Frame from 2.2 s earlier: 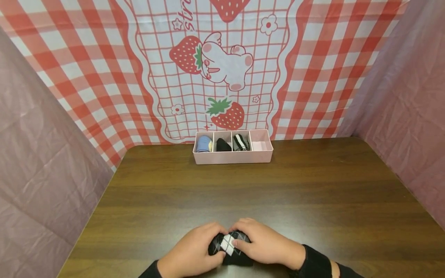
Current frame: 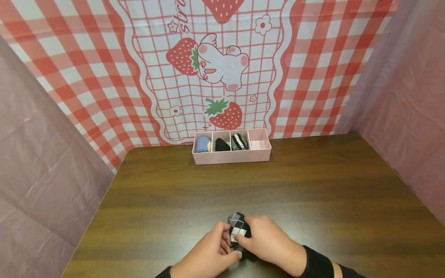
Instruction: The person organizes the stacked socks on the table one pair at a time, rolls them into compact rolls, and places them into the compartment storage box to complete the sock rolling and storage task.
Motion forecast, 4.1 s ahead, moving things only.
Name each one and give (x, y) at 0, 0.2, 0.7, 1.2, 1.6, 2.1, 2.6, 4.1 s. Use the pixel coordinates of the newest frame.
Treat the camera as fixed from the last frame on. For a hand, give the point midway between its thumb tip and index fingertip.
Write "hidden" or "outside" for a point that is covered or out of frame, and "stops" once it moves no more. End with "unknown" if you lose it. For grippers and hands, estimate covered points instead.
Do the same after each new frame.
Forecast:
black, gray and white argyle sock roll: (239, 234) (239, 234) (238, 234) (237, 234) (236, 234) (238, 233) (238, 233) (257, 129)
left hand: (241, 239) (231, 225) (198, 150) (197, 136) stops
right hand: (241, 232) (242, 233) (241, 233) (239, 231) (240, 229) (240, 230) (241, 231) (263, 134)

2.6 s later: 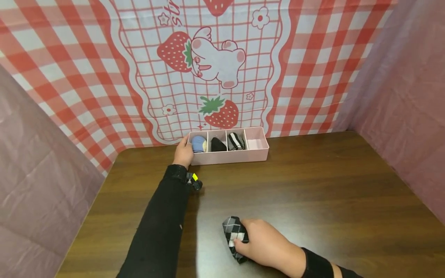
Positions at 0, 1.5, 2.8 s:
black, gray and white argyle sock roll: (236, 238) (255, 129) (250, 141)
right hand: (240, 236) (261, 133) (260, 143)

